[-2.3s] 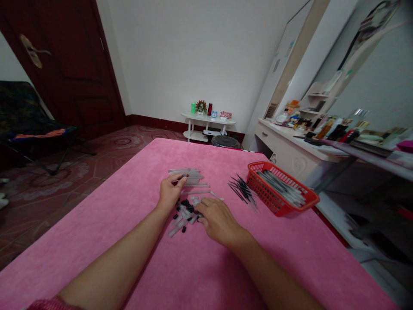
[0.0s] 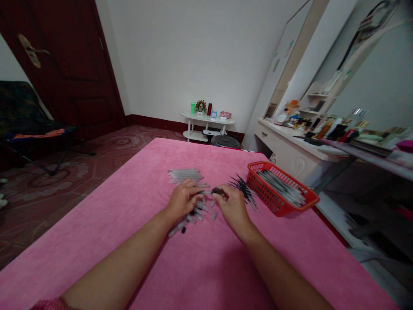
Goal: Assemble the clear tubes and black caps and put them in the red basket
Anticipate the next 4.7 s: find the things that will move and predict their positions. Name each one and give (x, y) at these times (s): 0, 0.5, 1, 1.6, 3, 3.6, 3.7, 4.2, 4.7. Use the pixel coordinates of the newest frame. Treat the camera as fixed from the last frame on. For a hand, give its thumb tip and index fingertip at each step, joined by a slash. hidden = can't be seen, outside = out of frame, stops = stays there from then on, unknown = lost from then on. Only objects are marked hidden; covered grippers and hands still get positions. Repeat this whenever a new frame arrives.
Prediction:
clear pen tube: (200, 192) (200, 193) (201, 193) (201, 193) (191, 180) (191, 180) (191, 180) (192, 180) (196, 183)
small black cap: (214, 192) (213, 193) hidden hidden (175, 174) (175, 174) (175, 174) (175, 174) (180, 175)
left hand: (203, 195)/(207, 192) (203, 195)/(207, 193) (203, 196)/(207, 193) (203, 195)/(207, 193) (191, 177)/(189, 180) (191, 177)/(190, 180) (191, 177)/(190, 180) (191, 178)/(190, 178) (197, 181)/(195, 181)
right hand: (215, 195)/(212, 194) (215, 195)/(215, 197) (213, 194)/(215, 201) (213, 195)/(216, 201) (222, 187)/(223, 188) (222, 186)/(222, 188) (220, 188)/(218, 190) (217, 192)/(218, 193) (217, 194)/(218, 195)

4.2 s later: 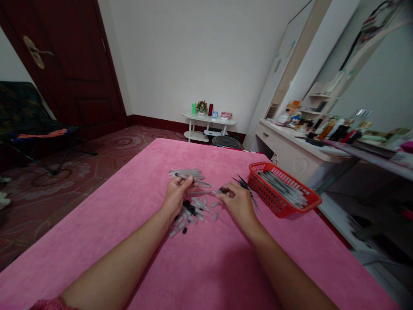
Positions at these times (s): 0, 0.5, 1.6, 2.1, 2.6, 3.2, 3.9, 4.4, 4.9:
clear pen tube: (193, 181) (197, 184) (201, 188) (208, 191) (282, 176) hidden hidden hidden hidden
black pen refill: hidden hidden hidden hidden hidden (240, 193) (225, 193) (223, 196) (220, 198)
small black cap: (177, 175) (181, 175) (183, 181) (195, 182) hidden hidden hidden hidden hidden
left hand: (193, 178)/(191, 179) (199, 181)/(196, 181) (203, 185)/(199, 186) (211, 192)/(208, 192) (194, 187)/(197, 186) (192, 194)/(198, 193) (191, 190)/(198, 189) (193, 191)/(199, 190) (197, 193)/(200, 193)
right hand: (218, 193)/(219, 194) (218, 195)/(219, 196) (221, 195)/(218, 197) (217, 201)/(218, 205) (278, 173)/(282, 175) (236, 199)/(235, 191) (234, 198)/(230, 196) (233, 199)/(228, 198) (232, 199)/(227, 199)

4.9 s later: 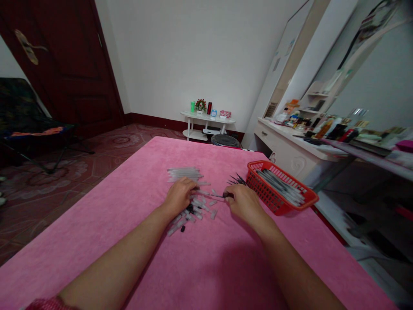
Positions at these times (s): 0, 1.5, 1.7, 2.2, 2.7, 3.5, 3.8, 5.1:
clear pen tube: (203, 194) (180, 173) (181, 172) (181, 176) (188, 182) (199, 192) stops
left hand: (195, 191)/(198, 191) (180, 176)/(182, 173) (181, 177)/(183, 173) (184, 179)/(186, 176) (188, 182)/(192, 180) (197, 190)/(200, 189) stops
right hand: (230, 197)/(225, 197) (194, 214)/(192, 212) (207, 207)/(205, 206) (207, 211)/(202, 206) (207, 204)/(206, 203) (215, 197)/(214, 198) stops

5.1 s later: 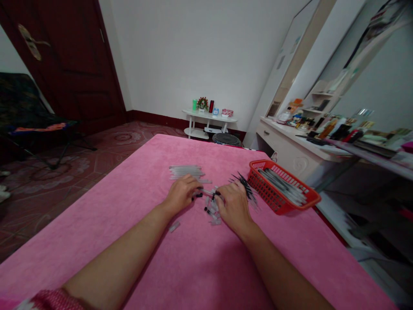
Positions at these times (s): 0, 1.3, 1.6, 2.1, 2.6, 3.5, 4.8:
clear pen tube: (201, 190) (202, 190) (202, 190) (201, 189) (199, 183) (185, 171) (197, 182)
small black cap: (214, 195) (214, 192) (214, 190) (213, 188) (212, 185) (184, 157) (181, 169)
left hand: (199, 191)/(203, 190) (199, 188)/(204, 188) (201, 189)/(204, 189) (201, 190)/(205, 190) (195, 184)/(201, 184) (189, 174)/(185, 164) (201, 179)/(194, 174)
right hand: (217, 197)/(218, 198) (216, 194)/(217, 197) (216, 193)/(217, 198) (216, 194)/(218, 203) (217, 192)/(219, 202) (212, 204)/(208, 202) (217, 195)/(213, 194)

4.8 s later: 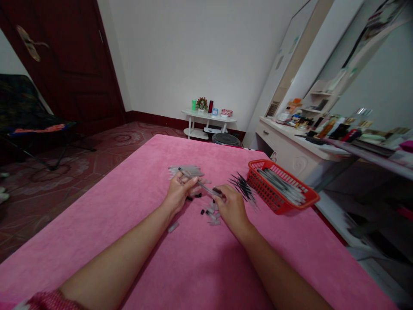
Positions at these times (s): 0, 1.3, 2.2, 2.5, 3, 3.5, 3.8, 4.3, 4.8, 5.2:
clear pen tube: (196, 182) (200, 186) (283, 174) hidden hidden hidden hidden hidden hidden hidden
clear pen tube: hidden hidden (200, 182) (200, 182) (198, 182) (198, 187) (200, 187) (202, 188) (197, 182) (182, 169)
black pen refill: hidden hidden hidden hidden hidden (239, 194) (230, 190) (224, 191) (211, 182) hidden
left hand: (200, 179)/(193, 174) (206, 186)/(197, 184) (184, 174)/(186, 176) (193, 176)/(193, 180) (188, 183)/(192, 179) (192, 189)/(197, 187) (191, 189)/(197, 188) (193, 188)/(198, 188) (192, 186)/(200, 183) (185, 175)/(185, 170)
right hand: (216, 196)/(212, 194) (216, 199)/(218, 201) (281, 173)/(282, 173) (249, 177)/(247, 178) (239, 191)/(237, 188) (242, 196)/(243, 196) (233, 192)/(229, 190) (230, 193)/(225, 192) (233, 180)/(234, 171) (208, 205)/(203, 203)

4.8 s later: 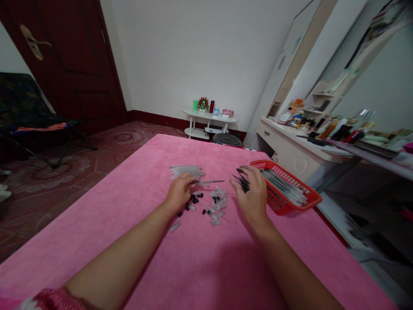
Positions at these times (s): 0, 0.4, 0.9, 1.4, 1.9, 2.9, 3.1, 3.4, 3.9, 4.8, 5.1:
clear pen tube: (199, 182) (184, 168) (197, 184) (202, 187) (203, 187) (205, 190) stops
left hand: (194, 185)/(201, 183) (186, 174)/(186, 169) (194, 184)/(199, 180) (198, 189)/(203, 187) (197, 190)/(204, 187) (200, 192)/(205, 190) stops
right hand: (235, 180)/(236, 171) (210, 204)/(204, 203) (219, 194)/(215, 194) (224, 190)/(221, 188) (224, 191)/(220, 190) (223, 189)/(224, 199) (222, 192)/(220, 192) (222, 190)/(222, 197) stops

